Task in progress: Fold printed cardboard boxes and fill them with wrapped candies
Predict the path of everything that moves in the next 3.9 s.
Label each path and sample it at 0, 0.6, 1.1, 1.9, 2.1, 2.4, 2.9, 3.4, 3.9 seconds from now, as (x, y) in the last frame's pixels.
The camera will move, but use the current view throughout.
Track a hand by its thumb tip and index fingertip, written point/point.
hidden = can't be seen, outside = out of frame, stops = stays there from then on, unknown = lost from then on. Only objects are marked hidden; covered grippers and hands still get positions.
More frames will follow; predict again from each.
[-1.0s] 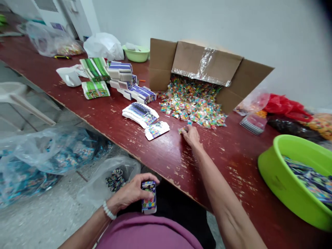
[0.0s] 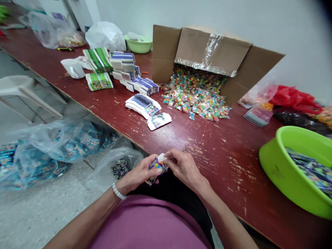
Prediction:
left hand: (165, 171)/(165, 166) (162, 155)/(164, 156) (156, 147)/(168, 150) (158, 153)/(165, 149) (153, 153)/(160, 150) (124, 148)/(126, 146) (160, 125)/(155, 118) (162, 126)/(159, 116) (163, 126)/(162, 118)
right hand: (166, 160)/(163, 161) (161, 158)/(161, 155) (160, 159)/(160, 159) (157, 160)/(156, 160) (151, 168)/(153, 158) (166, 154)/(167, 150) (168, 153)/(167, 153) (184, 123)/(183, 121) (203, 103)/(213, 100)

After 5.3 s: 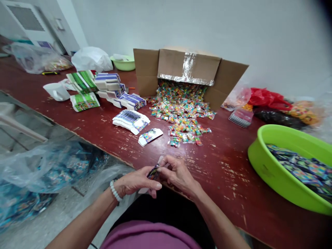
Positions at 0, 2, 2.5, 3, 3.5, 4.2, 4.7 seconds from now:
small printed candy box: (155, 172) (162, 176) (159, 187) (155, 187) (156, 186) (152, 177) (146, 166)
right hand: (160, 168)/(160, 170) (168, 166)/(168, 162) (167, 169)/(167, 170) (161, 172)/(162, 172) (164, 171)/(164, 175) (161, 164)/(155, 157) (176, 151)/(174, 147)

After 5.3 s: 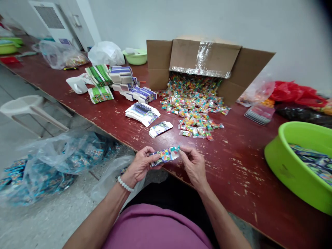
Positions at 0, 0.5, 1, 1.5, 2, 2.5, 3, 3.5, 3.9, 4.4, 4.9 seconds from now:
small printed candy box: (163, 157) (165, 165) (163, 170) (164, 171) (161, 174) (160, 173) (128, 165) hidden hidden hidden hidden
small printed candy box: (161, 129) (161, 129) (161, 129) (161, 129) (161, 129) (161, 129) (161, 129) (161, 129) (161, 128) (171, 145) (173, 147)
wrapped candy: (175, 149) (171, 157) hidden hidden hidden hidden hidden hidden hidden hidden hidden
left hand: (162, 156)/(154, 153) (169, 170)/(172, 161) (170, 168)/(173, 163) (170, 160)/(171, 162) (163, 151)/(175, 156) (165, 154)/(172, 161) (133, 154)/(137, 152) (159, 135)/(152, 124) (161, 134)/(156, 126) (169, 152)/(167, 140) (170, 153)/(170, 143)
right hand: (180, 151)/(178, 149) (179, 157)/(175, 157) (176, 164)/(171, 164) (169, 162)/(168, 161) (167, 165)/(167, 165) (166, 164)/(165, 165) (170, 164)/(173, 155) (174, 163)/(172, 161) (174, 163)/(172, 161) (178, 150)/(178, 144) unknown

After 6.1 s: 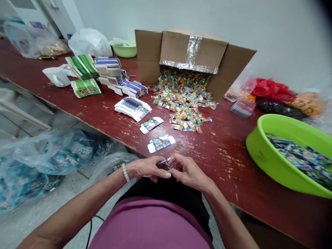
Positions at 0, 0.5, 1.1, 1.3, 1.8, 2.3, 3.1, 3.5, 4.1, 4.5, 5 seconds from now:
small printed candy box: (163, 163) (165, 160) (168, 158) (167, 159) (164, 166) (166, 169) (163, 167) (164, 165) (138, 186) (147, 168) (156, 168)
wrapped candy: hidden hidden hidden hidden hidden (200, 129) (200, 129) (200, 129) (202, 128) (162, 161) (162, 165)
left hand: (172, 177)/(170, 171) (172, 173)/(169, 167) (172, 160)/(169, 153) (170, 158)/(162, 144) (168, 157)/(167, 153) (169, 160)/(168, 155) (165, 150)/(174, 162) (167, 154)/(171, 153) (135, 187)/(141, 179) (148, 174)/(150, 170) (162, 176)/(163, 168)
right hand: (170, 169)/(167, 166) (169, 166)/(166, 167) (173, 152)/(172, 154) (173, 152)/(177, 142) (171, 154)/(172, 154) (172, 156)/(172, 154) (170, 155)/(170, 157) (174, 149)/(171, 151) (203, 130)/(203, 132) (168, 160)/(165, 159) (165, 165)/(162, 164)

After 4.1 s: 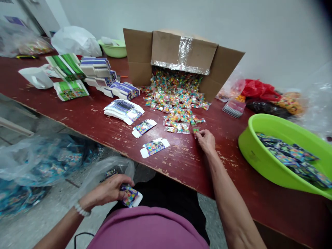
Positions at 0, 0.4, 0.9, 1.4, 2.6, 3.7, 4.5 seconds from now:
small printed candy box: (130, 196) (139, 177) (149, 176) (147, 184) (146, 183) hidden hidden
small printed candy box: (155, 147) (155, 147) (155, 147) (155, 147) (155, 147) (154, 148) (150, 163)
wrapped candy: (196, 131) (155, 170) (154, 176) hidden hidden hidden hidden
left hand: (128, 197)/(134, 187) (141, 184)/(142, 178) (155, 185)/(157, 175) (149, 163)/(159, 173) (147, 159)/(157, 168) (109, 163)/(107, 156) (151, 168)/(142, 163)
right hand: (197, 132)/(198, 134) (161, 167)/(159, 165) (159, 173)/(155, 172) (157, 168)/(154, 166) (153, 171)/(149, 173) (161, 147)/(166, 141) (152, 163)/(159, 153)

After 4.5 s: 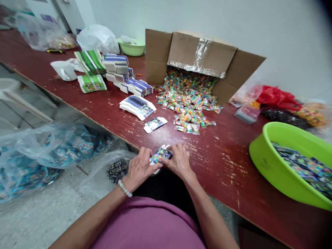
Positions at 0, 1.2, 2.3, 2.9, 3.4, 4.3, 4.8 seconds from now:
small printed candy box: (160, 156) (158, 170) (161, 166) (156, 171) (157, 169) (159, 166) (158, 178)
left hand: (160, 162)/(152, 157) (163, 189)/(163, 180) (161, 161)/(163, 154) (158, 152)/(166, 162) (161, 153)/(166, 165) (164, 151)/(168, 146) (163, 173)/(162, 170)
right hand: (161, 157)/(167, 149) (162, 178)/(162, 173) (168, 154)/(166, 155) (165, 156)/(163, 156) (164, 153)/(164, 156) (165, 156)/(163, 156) (193, 127)/(194, 122)

